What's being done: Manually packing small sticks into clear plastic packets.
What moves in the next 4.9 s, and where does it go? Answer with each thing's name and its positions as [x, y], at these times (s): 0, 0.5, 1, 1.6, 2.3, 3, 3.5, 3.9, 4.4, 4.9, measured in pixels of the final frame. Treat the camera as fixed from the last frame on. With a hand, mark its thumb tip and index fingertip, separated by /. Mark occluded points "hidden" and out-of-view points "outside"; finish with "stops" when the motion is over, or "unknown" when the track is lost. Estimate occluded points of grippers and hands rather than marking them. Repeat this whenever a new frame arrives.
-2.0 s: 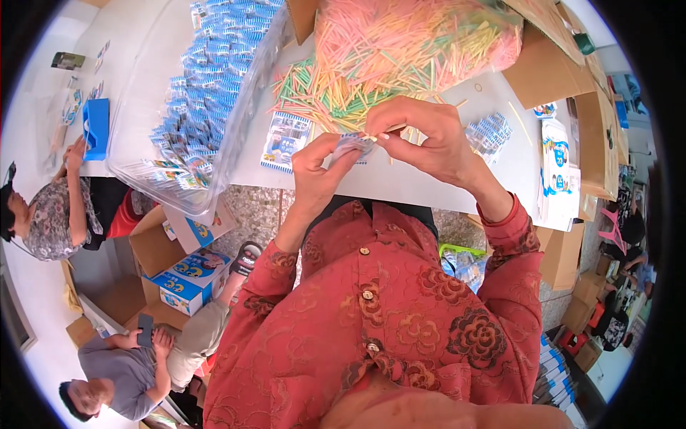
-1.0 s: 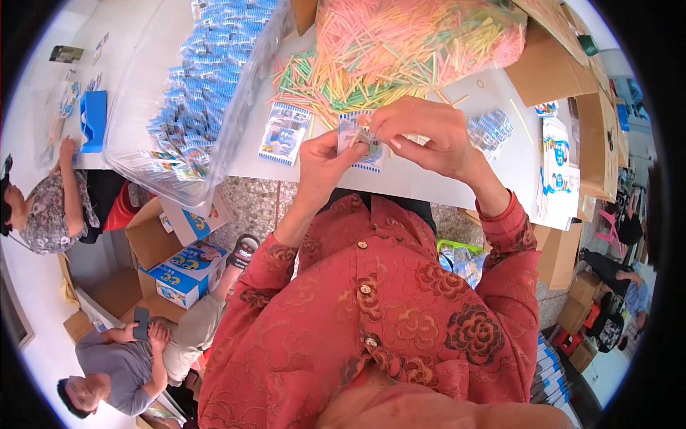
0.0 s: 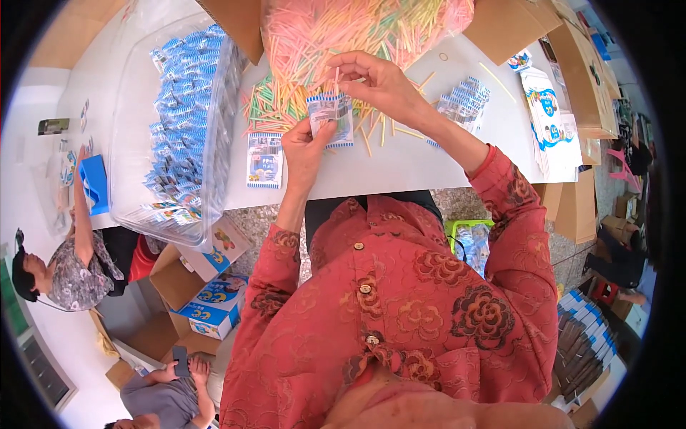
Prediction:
clear packet with blue striped ends: [330, 119] [325, 116] [336, 133] [417, 150] [446, 128] [438, 127] stops
left hand: [331, 125]/[331, 117] [326, 121]/[327, 113] [320, 135]/[319, 130] [327, 157]/[327, 150] [273, 160]/[243, 151] [276, 160]/[248, 149] [276, 160]/[246, 149] [256, 158]/[251, 158] [251, 160]/[259, 161] [257, 157]/[264, 160]
right hand: [341, 83]/[330, 75] [344, 97]/[333, 83] [353, 127]/[348, 118] [408, 153]/[410, 141] [448, 123]/[456, 103] [289, 147]/[271, 130] [267, 140]/[255, 133] [259, 138]/[258, 129] [265, 145]/[266, 139] [281, 147]/[270, 136]

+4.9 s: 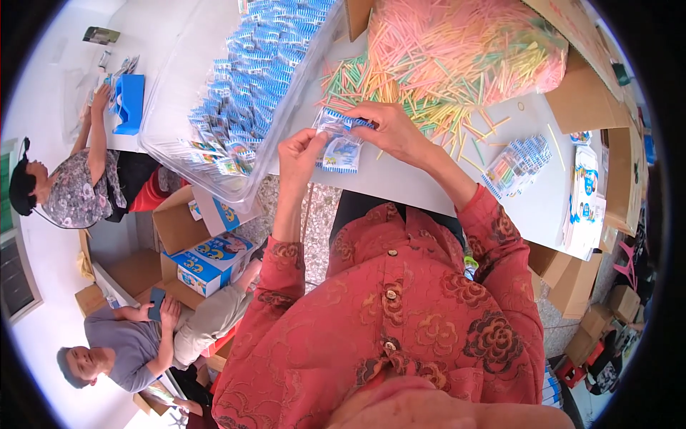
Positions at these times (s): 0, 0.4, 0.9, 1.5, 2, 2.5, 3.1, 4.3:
clear packet with blue striped ends: [343, 139] [377, 149] [391, 174] [406, 189] [406, 190] [404, 204] [333, 164] [377, 176]
clear packet with blue striped ends: [325, 131] [335, 135] stops
left hand: [322, 132]/[328, 137] [320, 131]/[315, 128] [377, 178]/[373, 178] [391, 193]/[387, 191] [396, 192]/[392, 192] [404, 203]/[397, 200] [335, 171]/[321, 181] [371, 184]/[353, 189]
right hand: [353, 132]/[345, 117] [384, 139]/[381, 129] [395, 166]/[395, 159] [410, 185]/[410, 174] [424, 190]/[422, 179] [417, 200]/[414, 191] [400, 149]/[381, 142] [449, 128]/[433, 113]

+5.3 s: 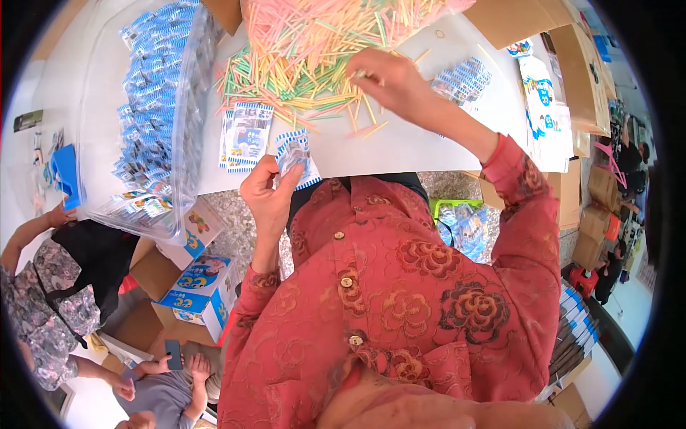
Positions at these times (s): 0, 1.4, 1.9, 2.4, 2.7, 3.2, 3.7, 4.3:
clear packet with blue striped ends: [296, 159] [338, 153] [342, 146] [340, 150] [348, 152] [342, 148] [339, 146] [348, 125]
bunch of yellow and green sticks: [362, 77] [379, 107] [394, 99] [392, 119] [388, 119] [386, 126] [373, 123] [363, 110]
left hand: [298, 167]/[285, 177] [331, 158]/[327, 154] [340, 151]/[329, 152] [342, 152]/[330, 150] [346, 156]/[336, 154] [343, 152]/[332, 149] [344, 146]/[336, 142] [349, 128]/[340, 125]
right hand: [358, 83]/[354, 76] [379, 98]/[374, 95] [391, 94]/[386, 91] [389, 114]/[382, 113] [384, 116]/[377, 112] [377, 134]/[375, 126] [366, 129]/[355, 121] [363, 104]/[336, 89]

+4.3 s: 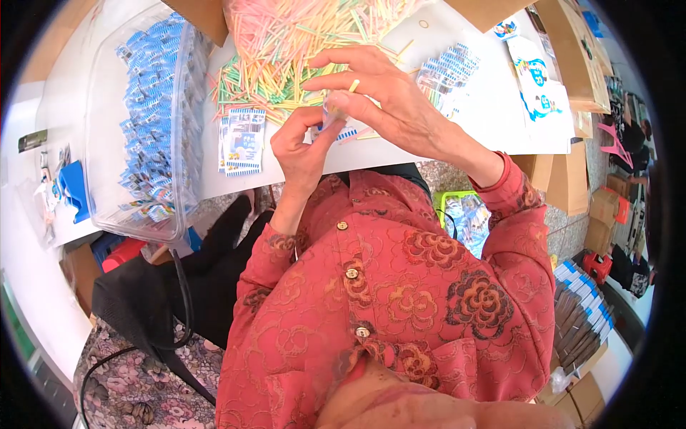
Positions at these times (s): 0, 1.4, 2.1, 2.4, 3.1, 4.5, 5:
clear packet with blue striped ends: [337, 121] [343, 114] [318, 129] [331, 137] [345, 136] [351, 129] [413, 125]
bunch of yellow and green sticks: [342, 104] [346, 122] [318, 134] [333, 138] [345, 137] [355, 127] [410, 130]
single pink stick: [368, 137] [368, 137] [355, 138] [361, 134] [389, 119] hidden hidden
left hand: [337, 124]/[328, 121] [334, 120]/[332, 110] [319, 139]/[311, 125] [327, 145]/[321, 132] [335, 144]/[329, 137] [342, 144]/[338, 136] [349, 151]/[346, 133]
right hand: [340, 98]/[315, 87] [356, 107]/[354, 104] [368, 143]/[359, 130] [359, 141]/[354, 136] [397, 118]/[394, 101] [380, 124]/[368, 103] [414, 132]/[412, 123]

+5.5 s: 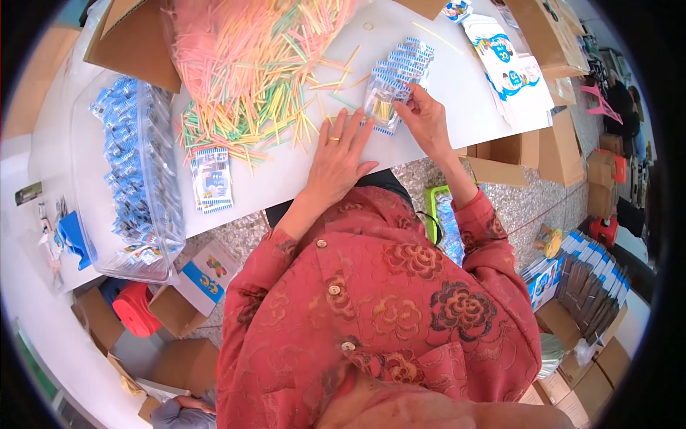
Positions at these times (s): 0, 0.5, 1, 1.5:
left hand: [371, 165]/[369, 125] [343, 151]/[331, 115] [227, 176]/[194, 171] [232, 174]/[200, 169]
right hand: [394, 105]/[397, 91] [395, 101]/[402, 75] [348, 128]/[339, 114] [233, 158]/[216, 146]

